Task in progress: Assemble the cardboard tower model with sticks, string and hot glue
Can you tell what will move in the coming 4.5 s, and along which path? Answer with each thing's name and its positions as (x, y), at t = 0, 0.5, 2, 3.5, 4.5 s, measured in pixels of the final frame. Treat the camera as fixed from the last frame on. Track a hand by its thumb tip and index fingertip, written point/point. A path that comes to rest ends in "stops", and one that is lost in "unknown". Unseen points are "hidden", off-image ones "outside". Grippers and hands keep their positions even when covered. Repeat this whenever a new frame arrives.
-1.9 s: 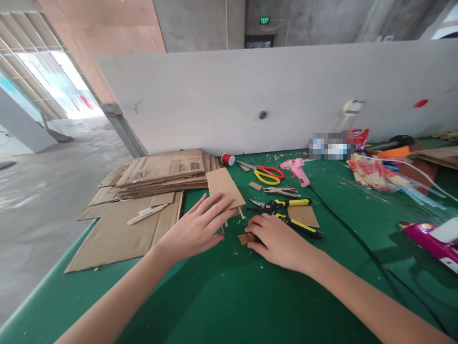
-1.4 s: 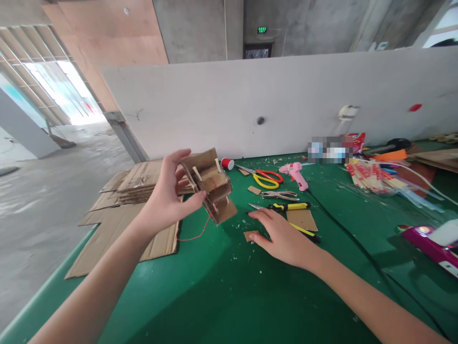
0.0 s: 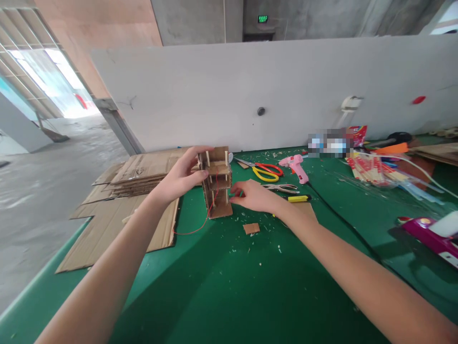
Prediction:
yellow and black snips: (295, 201) (295, 201) (295, 201) (295, 201) (277, 200)
left hand: (211, 172)/(215, 152) (212, 175)/(217, 153) (213, 173)/(217, 149) (211, 174)/(210, 155) (202, 178)/(225, 155)
right hand: (230, 200)/(230, 195) (226, 203)/(226, 203) (208, 220)/(212, 216) (230, 225)/(229, 228) (278, 212)/(273, 196)

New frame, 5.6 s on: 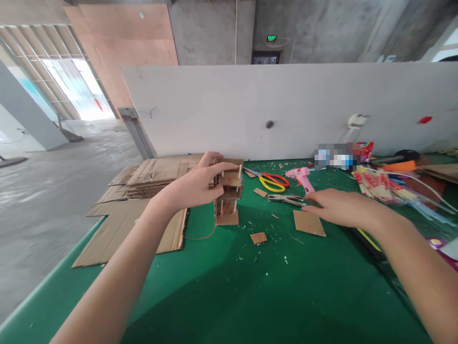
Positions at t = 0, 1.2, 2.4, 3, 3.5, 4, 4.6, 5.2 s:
square cardboard piece: (309, 224) (309, 224) (309, 224) (309, 224) (309, 224) (304, 222) (288, 138) (273, 175)
left hand: (219, 188)/(239, 169) (217, 151)/(222, 153) (226, 180)/(227, 164) (229, 185)/(225, 164) (230, 187)/(228, 158) (227, 188)/(222, 154) (233, 185)/(234, 161) (234, 189)/(225, 154)

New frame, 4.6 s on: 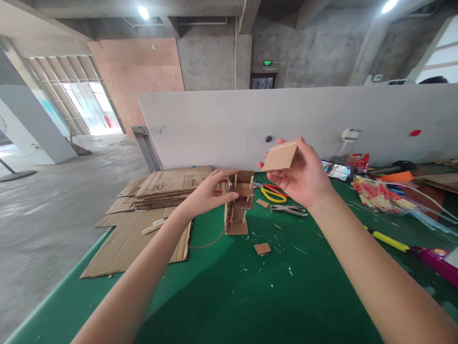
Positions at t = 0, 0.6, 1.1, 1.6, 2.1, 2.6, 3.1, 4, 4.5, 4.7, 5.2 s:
cardboard tower model: (238, 202) (238, 202) (238, 203) (237, 199) (221, 201) (233, 212) (228, 193) (233, 230) (247, 241) (252, 238) (231, 236)
yellow and black snips: (386, 240) (386, 240) (386, 240) (373, 229) (359, 217) (328, 250) (316, 239) (293, 249) (314, 238) (322, 234) (291, 255)
square cardboard piece: (280, 156) (272, 184) (277, 231) stops
left hand: (237, 194)/(237, 172) (238, 198)/(228, 167) (235, 188)/(225, 166) (241, 196)/(225, 164) (237, 198)/(230, 168) (244, 219)/(245, 195) (240, 211)/(231, 170) (221, 246)/(225, 229) (247, 255)/(267, 209) (245, 253)/(258, 220) (226, 249)/(228, 231)
right hand: (295, 137)/(277, 144) (265, 169)/(272, 177) (292, 216)/(297, 213) unknown

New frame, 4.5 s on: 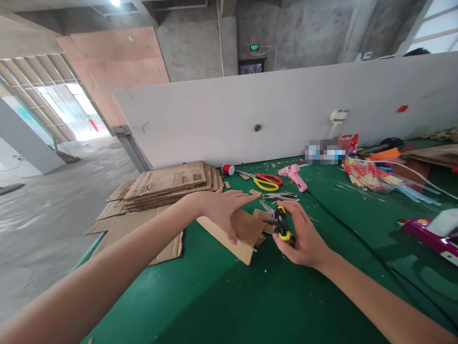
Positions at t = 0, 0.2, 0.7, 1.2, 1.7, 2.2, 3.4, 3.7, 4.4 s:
cardboard tower model: (236, 232) (241, 229) (220, 228) stops
yellow and black snips: (281, 224) (287, 219) (263, 243) (263, 242) (258, 242) (262, 241) (253, 249) (250, 246) (249, 249)
left hand: (236, 246)/(256, 199) (235, 243)/(248, 210) (217, 242)/(216, 224) (216, 248)/(216, 230) (218, 253)/(219, 231) (217, 262)/(220, 234) (217, 264)/(227, 233) (217, 263)/(226, 233) (217, 264)/(224, 249)
right hand: (276, 231)/(276, 204) (279, 226)/(280, 199) (268, 241)/(263, 227) (265, 248)/(263, 226) (262, 256)/(257, 227) (260, 252)/(263, 231) (257, 246)/(260, 235) stops

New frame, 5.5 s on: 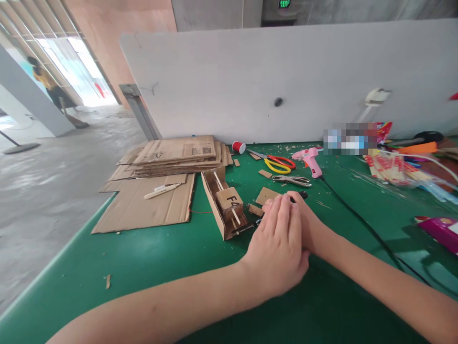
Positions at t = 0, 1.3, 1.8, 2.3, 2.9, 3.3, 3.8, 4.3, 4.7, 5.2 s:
yellow and black snips: (255, 225) (265, 215) (264, 215) stops
left hand: (307, 255)/(299, 210) (287, 300)/(279, 303) (293, 313)/(283, 312) (208, 194)/(218, 192) (221, 205)/(230, 192) stops
right hand: (270, 217)/(267, 219) (272, 218)/(287, 210) (269, 221)/(284, 211) (269, 223)/(284, 216) (267, 224)/(281, 217) (267, 222)/(279, 215) (269, 220)/(280, 211) stops

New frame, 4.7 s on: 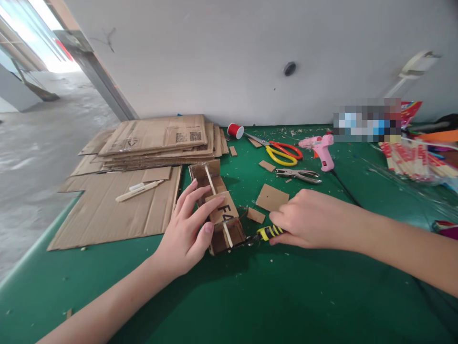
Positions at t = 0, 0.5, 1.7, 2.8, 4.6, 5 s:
yellow and black snips: (266, 233) (266, 235) (267, 233) (264, 235) (289, 229) (283, 218)
left hand: (210, 221)/(224, 200) (208, 221)/(223, 201) (207, 220)/(222, 201) (283, 265)/(281, 241) (274, 236)/(266, 228) (270, 226)/(259, 221)

